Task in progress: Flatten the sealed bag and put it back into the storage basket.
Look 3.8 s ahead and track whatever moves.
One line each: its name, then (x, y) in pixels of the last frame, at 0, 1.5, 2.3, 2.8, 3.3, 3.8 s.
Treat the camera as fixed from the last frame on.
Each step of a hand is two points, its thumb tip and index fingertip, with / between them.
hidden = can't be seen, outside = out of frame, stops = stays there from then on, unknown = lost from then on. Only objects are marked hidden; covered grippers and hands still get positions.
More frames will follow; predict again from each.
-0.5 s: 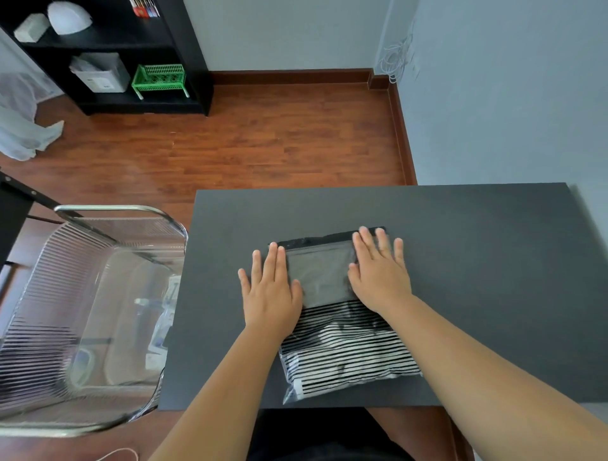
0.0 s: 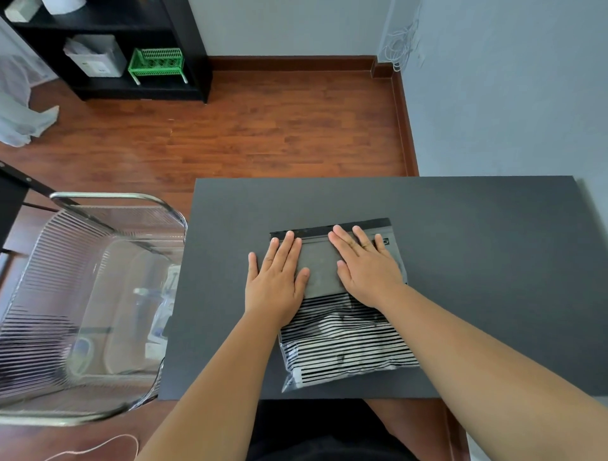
striped plastic zip bag: (339, 304) (321, 321) (62, 352) (107, 347) (107, 340) (132, 314)
left hand: (304, 265)/(295, 237) (255, 300)/(261, 295) outside (36, 321)/(38, 326) (62, 343)/(73, 304) (113, 351)/(125, 303)
right hand: (341, 259)/(333, 231) (373, 307)/(395, 286) (110, 318)/(104, 310) (142, 316)/(160, 287) (155, 326)/(141, 260) (150, 336)/(147, 294)

